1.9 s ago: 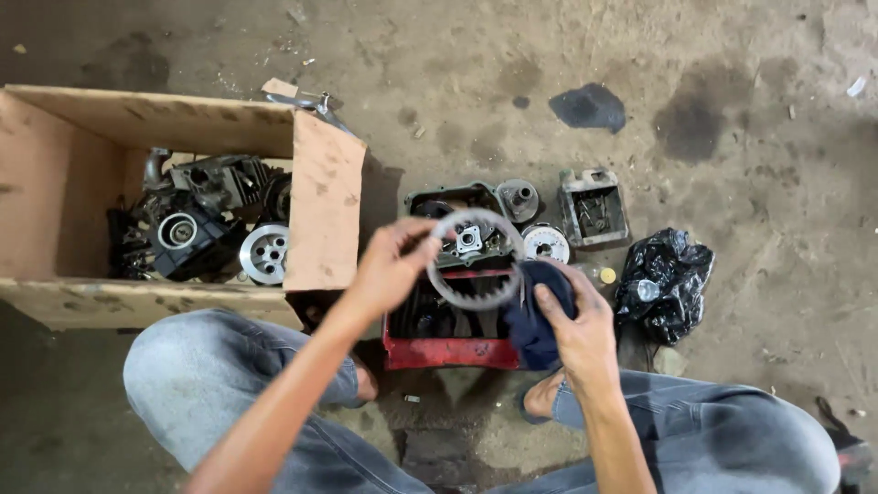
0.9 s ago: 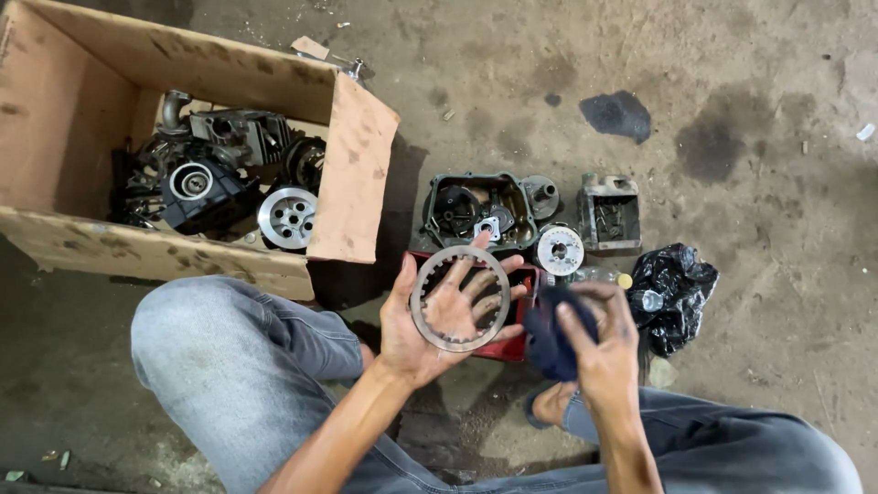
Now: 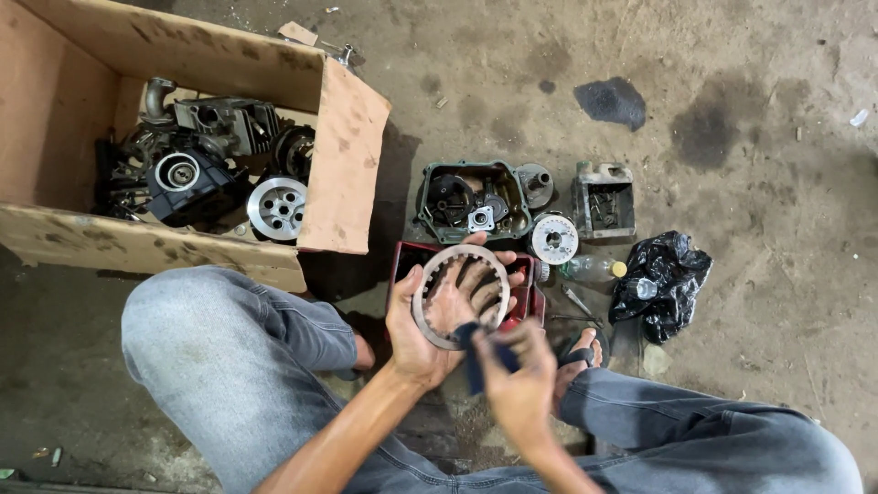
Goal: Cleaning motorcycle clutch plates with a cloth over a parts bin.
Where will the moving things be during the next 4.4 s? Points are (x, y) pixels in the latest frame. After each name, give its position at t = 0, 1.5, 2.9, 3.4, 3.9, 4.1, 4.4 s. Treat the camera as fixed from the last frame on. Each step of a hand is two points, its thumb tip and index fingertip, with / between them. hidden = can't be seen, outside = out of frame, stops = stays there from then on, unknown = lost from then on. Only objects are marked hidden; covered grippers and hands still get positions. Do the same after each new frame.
toothed metal clutch plate ring: (461, 296) (484, 309) (486, 308) (491, 315) (487, 325) (488, 331) (485, 332)
dark blue cloth: (484, 354) (477, 355) (478, 354) (481, 349) (481, 349) (489, 336) (498, 324)
left hand: (418, 269)/(482, 232) (456, 276)/(525, 265) (468, 274)/(518, 263) (463, 278)/(526, 272) (482, 265)/(529, 288) (476, 274)/(514, 297) (476, 268)/(513, 283)
right hand: (477, 339)/(494, 345) (470, 355)/(464, 338) (456, 350)/(463, 332) (463, 337)/(484, 336) (454, 324)/(478, 324) (461, 308)/(482, 315) (488, 291)/(502, 300)

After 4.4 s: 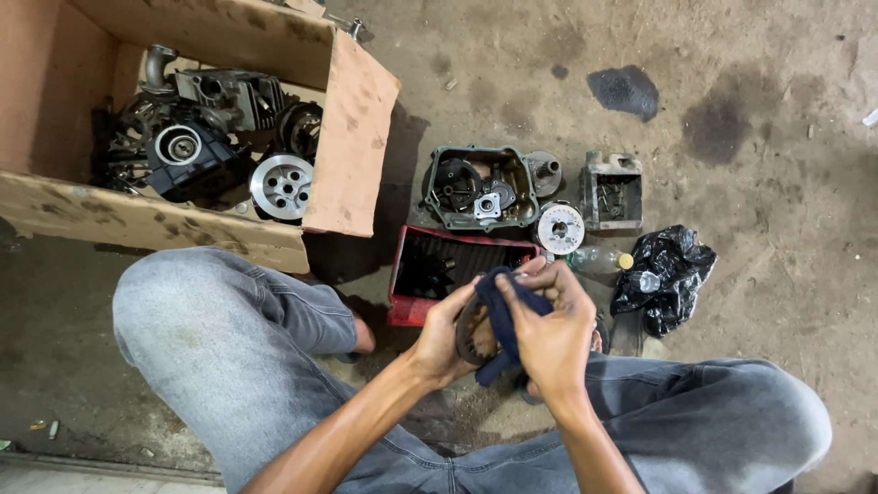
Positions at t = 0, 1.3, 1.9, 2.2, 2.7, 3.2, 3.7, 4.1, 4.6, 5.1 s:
toothed metal clutch plate ring: (494, 321) (490, 323) (489, 327) (492, 329) (489, 325) (492, 320) (492, 329) (488, 326) (485, 329) (478, 314)
dark blue cloth: (506, 314) (501, 323) (521, 311) (525, 313) (513, 311) (555, 296) (525, 305) (546, 314) (543, 319) (540, 318)
left hand: (487, 256)/(525, 273) (477, 270)/(514, 291) (488, 265)/(524, 285) (498, 264)/(534, 287) (480, 274)/(501, 305) (481, 267)/(524, 274) (481, 276)/(518, 295) (484, 262)/(517, 285) (487, 276)/(519, 290) (462, 263)/(511, 281)
right hand: (498, 280)/(512, 290) (473, 298)/(492, 304) (497, 294)/(517, 294) (506, 294)/(522, 288) (486, 306)/(498, 300) (536, 278)/(555, 275) (505, 299)/(520, 274) (520, 301)/(531, 281) (522, 310)/(533, 283) (521, 298)/(538, 266)

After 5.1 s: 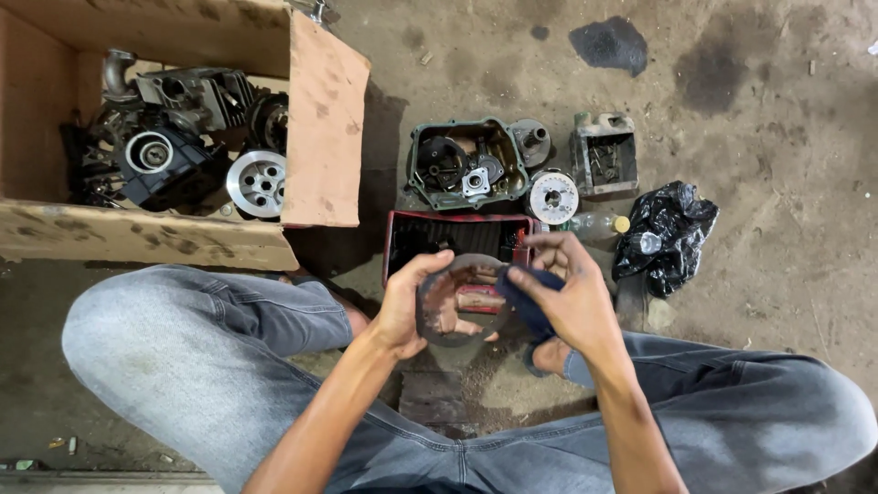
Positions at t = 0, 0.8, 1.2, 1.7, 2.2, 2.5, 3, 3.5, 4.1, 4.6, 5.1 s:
toothed metal clutch plate ring: (464, 299) (452, 285) (452, 279) (447, 278) (442, 276) (435, 271) (423, 269) (417, 263) (418, 263) (436, 270) (442, 282)
dark blue cloth: (530, 296) (516, 295) (508, 306) (483, 324) (492, 300) (488, 301) (466, 311) (437, 318) (440, 360) (488, 299) (488, 257)
left hand: (442, 249)/(496, 261) (422, 238)/(470, 240) (413, 238)/(465, 235) (403, 232)/(468, 220) (391, 246)/(457, 213) (392, 246)/(448, 211) (374, 243)/(430, 210) (370, 242)/(419, 201) (371, 239)/(422, 202) (392, 242)/(450, 218) (403, 248)/(458, 245)
right hand: (508, 278)/(523, 243) (493, 281)/(517, 231) (491, 282)/(518, 235) (457, 315)/(482, 265) (481, 276)/(527, 244) (480, 283)/(495, 268) (470, 301)/(464, 284) (447, 334)/(440, 291) (449, 342)/(429, 302) (490, 318)/(476, 274) (480, 280)/(467, 230)

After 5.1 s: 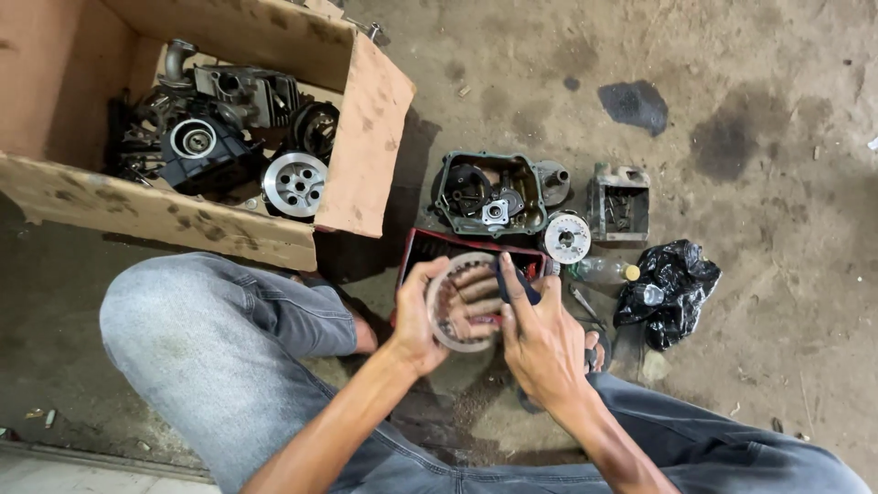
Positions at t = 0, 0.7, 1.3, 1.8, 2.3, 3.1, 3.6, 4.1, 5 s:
toothed metal clutch plate ring: (468, 302) (448, 288) (478, 302) (478, 320) (483, 314) (479, 327) (479, 328) (482, 339) (480, 335)
dark blue cloth: (519, 284) (467, 332) (466, 345) (480, 321) (464, 335) (497, 313) (521, 303) (511, 311) (508, 319)
left hand: (436, 264)/(487, 269) (412, 258)/(457, 231) (448, 268)/(505, 258) (460, 266)/(508, 260) (457, 277)/(508, 272) (459, 266)/(505, 272) (457, 276)/(495, 285) (461, 281)/(501, 297) (469, 283)/(502, 289)
right hand: (508, 306)/(502, 255) (458, 352)/(451, 312) (459, 347)/(453, 330) (467, 301)/(462, 299) (453, 323)/(452, 326) (486, 286)/(486, 294) (507, 288)/(507, 281) (493, 300)/(492, 297) (492, 304)/(491, 293)

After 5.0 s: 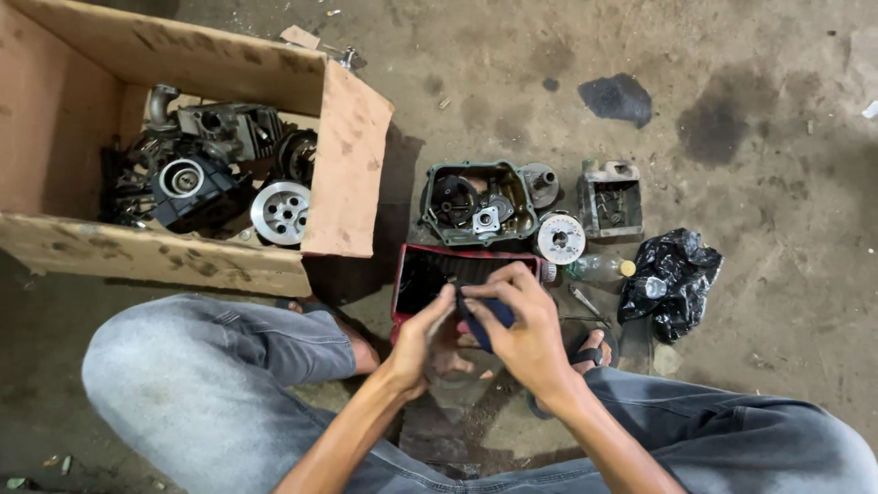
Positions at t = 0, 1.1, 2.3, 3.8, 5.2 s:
toothed metal clutch plate ring: (464, 336) (470, 339) (438, 302) (455, 315) (458, 318)
dark blue cloth: (486, 317) (497, 318) (481, 334) (443, 350) (445, 316)
left hand: (446, 285)/(484, 288) (466, 297)/(489, 294) (400, 268)/(454, 246) (425, 281)/(471, 266) (416, 270)/(481, 270)
right hand: (469, 304)/(466, 293) (478, 303)/(476, 294) (483, 343)/(478, 334) (436, 340)/(429, 326) (450, 335)/(421, 301)

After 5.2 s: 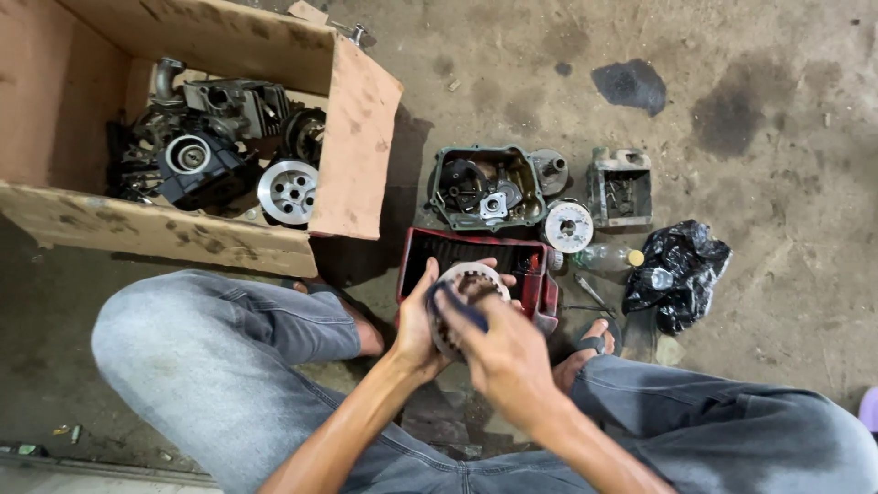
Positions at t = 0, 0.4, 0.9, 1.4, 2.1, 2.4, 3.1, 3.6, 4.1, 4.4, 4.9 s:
toothed metal clutch plate ring: (469, 309) (468, 313) (462, 306) (450, 293) (450, 274) (484, 305) (487, 334) (492, 341) (479, 334) (483, 332) (483, 320)
dark blue cloth: (457, 306) (478, 293) (500, 289) (500, 310) (564, 322) (519, 292) (512, 301) (509, 304) (533, 304) (528, 304) (537, 306)
left hand: (430, 259)/(494, 262) (441, 265)/(495, 266) (435, 264)/(491, 253) (419, 251)/(450, 246) (391, 238)/(462, 212) (438, 248)/(502, 255) (449, 254)/(508, 297) (471, 263)/(509, 298) (465, 265)/(501, 297) (470, 266)/(510, 303) (458, 268)/(505, 291)
right hand: (461, 326)/(435, 290) (473, 302)/(449, 271) (499, 310)/(491, 266) (491, 337)/(484, 312) (569, 277)/(559, 255) (495, 287)/(496, 264) (487, 302)/(499, 245) (485, 308)/(499, 252) (507, 304)/(512, 274) (500, 301)/(506, 271) (507, 305)/(516, 270)

